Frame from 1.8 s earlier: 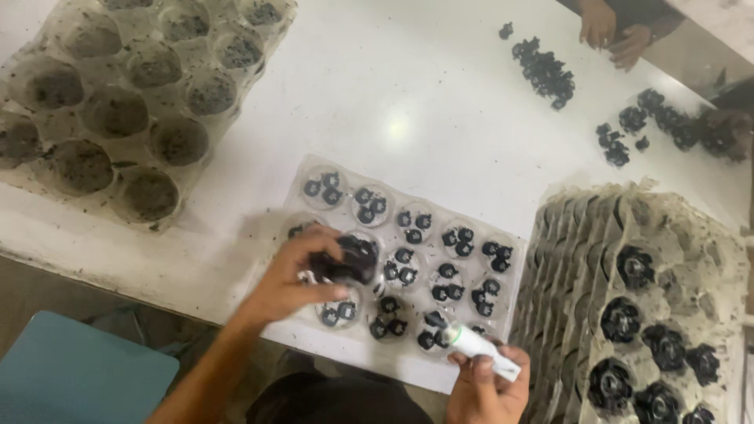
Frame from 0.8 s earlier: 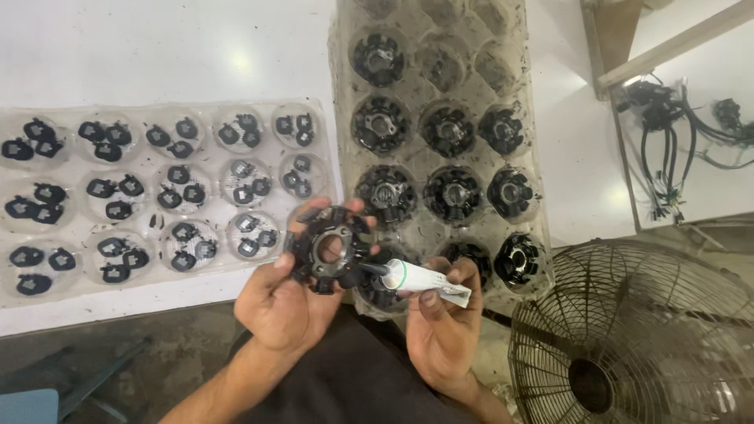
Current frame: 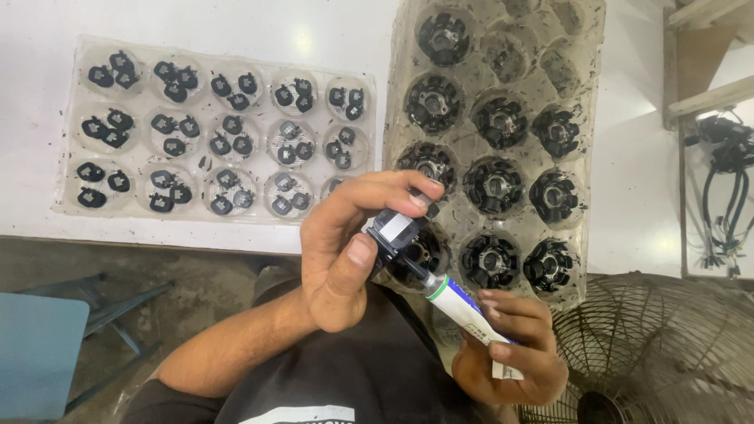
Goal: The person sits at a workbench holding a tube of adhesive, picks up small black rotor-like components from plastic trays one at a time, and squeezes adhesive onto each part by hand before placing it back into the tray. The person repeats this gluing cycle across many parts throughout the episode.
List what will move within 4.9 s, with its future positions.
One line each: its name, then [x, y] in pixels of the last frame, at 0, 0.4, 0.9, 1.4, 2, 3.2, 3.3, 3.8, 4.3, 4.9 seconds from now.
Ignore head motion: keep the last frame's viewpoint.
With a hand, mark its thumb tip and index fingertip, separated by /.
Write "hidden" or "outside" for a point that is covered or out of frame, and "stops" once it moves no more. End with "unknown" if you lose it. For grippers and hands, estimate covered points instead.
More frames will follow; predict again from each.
white adhesive tube: [465, 313] [463, 309] [465, 307] [472, 307] [465, 307] [524, 310] [523, 307] [508, 278] [465, 242] [398, 229]
black rotor-like ring part: [395, 230] [396, 225] [390, 220] [387, 230] [385, 233] [498, 59] [503, 51] [510, 47] stops
left hand: [366, 243]/[409, 212] [371, 220]/[410, 203] [361, 208]/[400, 195] [343, 197]/[390, 183] [343, 197]/[392, 191] unknown
right hand: [470, 318]/[501, 335] [460, 336]/[485, 333] [456, 346]/[490, 335] [464, 319]/[508, 334] [471, 311]/[499, 332] [519, 314]/[550, 331] [520, 313]/[550, 328] [506, 286]/[536, 293] [469, 249]/[499, 253] [404, 236]/[429, 237]

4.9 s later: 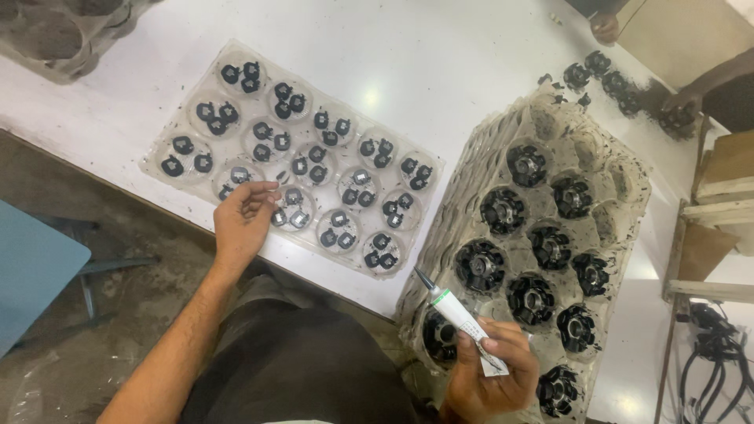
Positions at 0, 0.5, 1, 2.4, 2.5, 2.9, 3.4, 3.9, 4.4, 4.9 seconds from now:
white adhesive tube: [463, 322] [400, 276] [333, 242] [274, 224] [268, 203] [241, 156] [238, 167] [224, 146] [188, 107] [182, 114]
left hand: [271, 199]/[274, 186] [248, 161]/[255, 148] [225, 146]/[233, 136] [101, 111]/[104, 93] [73, 54]/[74, 34] outside outside outside outside outside
right hand: [465, 329]/[491, 340] [401, 284]/[424, 294] [333, 251]/[353, 257] [277, 233]/[291, 232] [273, 213]/[285, 212] [249, 164]/[263, 160] [250, 171]/[261, 165] [231, 153]/[242, 148] [187, 114]/[200, 114] [182, 124]/[193, 120]

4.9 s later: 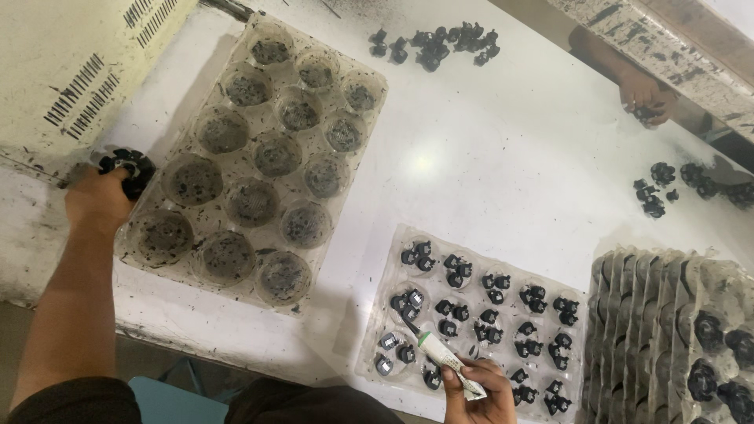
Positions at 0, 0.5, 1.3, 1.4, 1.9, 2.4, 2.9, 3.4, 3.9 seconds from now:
white adhesive tube: [445, 358] [431, 345] [682, 421] [674, 419] [497, 334] [418, 330] [423, 327] [431, 329] [444, 347]
black rotor-like ring part: [126, 171] [127, 171] [116, 174] [115, 173] [123, 172] [124, 171] [111, 190] [103, 211] [108, 307]
left hand: [137, 199]/[125, 173] [140, 199]/[127, 175] [131, 198]/[115, 174] [131, 198]/[114, 175] [131, 197]/[118, 176] [133, 197]/[119, 175] [116, 218]/[104, 191] [106, 240]/[99, 214] [129, 334]/[91, 327]
right hand: [448, 368]/[467, 371] [434, 352]/[452, 357] outside outside [510, 342]/[508, 335] [427, 335]/[431, 330] [434, 333]/[435, 326] [441, 334]/[443, 327] [458, 353]/[459, 343]

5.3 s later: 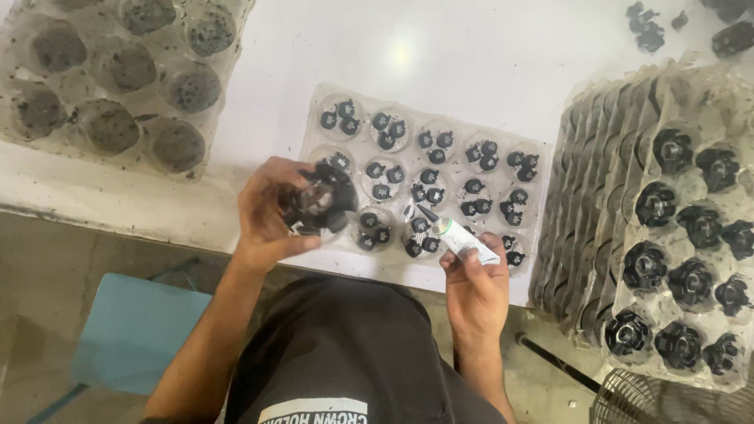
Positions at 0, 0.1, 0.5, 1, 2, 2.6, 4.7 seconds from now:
white adhesive tube: [465, 241] [479, 249] [555, 309] [642, 349] [654, 338] [670, 338] [691, 390]
black rotor-like ring part: [318, 199] [354, 190] [497, 210] [699, 283] [691, 272] [631, 262] outside
black rotor-like ring part: [255, 190] [270, 189] stops
left hand: [311, 238]/[297, 183] [343, 237]/[329, 155] [472, 201]/[513, 161] [697, 291]/[699, 256] [692, 261]/[685, 241] [607, 228]/[641, 226] [745, 174]/outside
right hand: [474, 254]/[483, 238] [487, 262]/[502, 248] [554, 313]/[588, 327] [632, 351]/[680, 377] [645, 351]/[689, 363] [654, 349]/[704, 364] [689, 393]/[709, 413]

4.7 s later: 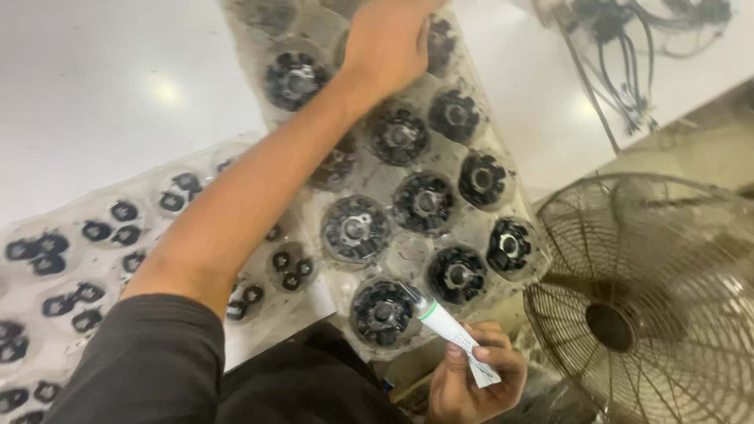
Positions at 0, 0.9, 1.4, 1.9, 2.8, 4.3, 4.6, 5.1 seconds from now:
white adhesive tube: [454, 334] [85, 308] hidden hidden outside outside outside outside
left hand: [413, 42]/[419, 29] outside unknown
right hand: [453, 339]/[477, 350] [89, 310]/[98, 295] unknown

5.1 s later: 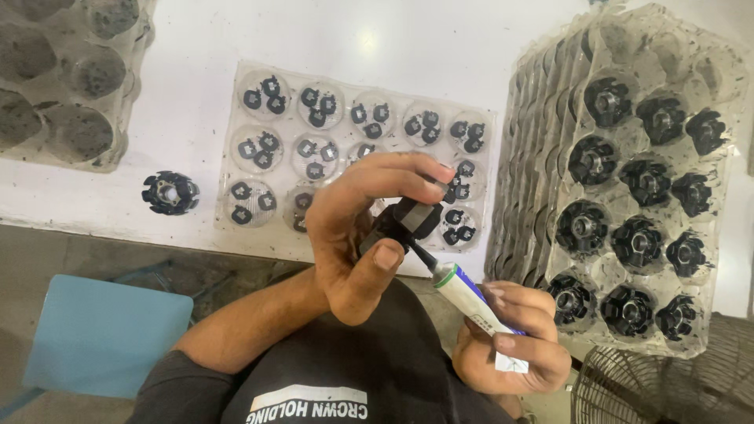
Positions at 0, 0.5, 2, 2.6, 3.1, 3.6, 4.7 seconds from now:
white adhesive tube: [472, 304] [489, 302] [485, 300] [524, 312] [569, 348] [564, 328] [315, 205]
black rotor-like ring part: [403, 224] [435, 207] [404, 208] [465, 182] [586, 101] [657, 53] hidden
left hand: [392, 243]/[421, 185] [418, 219]/[448, 183] [354, 173]/[411, 169] [388, 149]/[435, 153] unknown
right hand: [468, 301]/[506, 328] [490, 299]/[520, 326] [489, 300]/[516, 329] [523, 317]/[555, 337] [565, 352]/[592, 370] [560, 330]/[584, 345] [316, 211]/[343, 207]

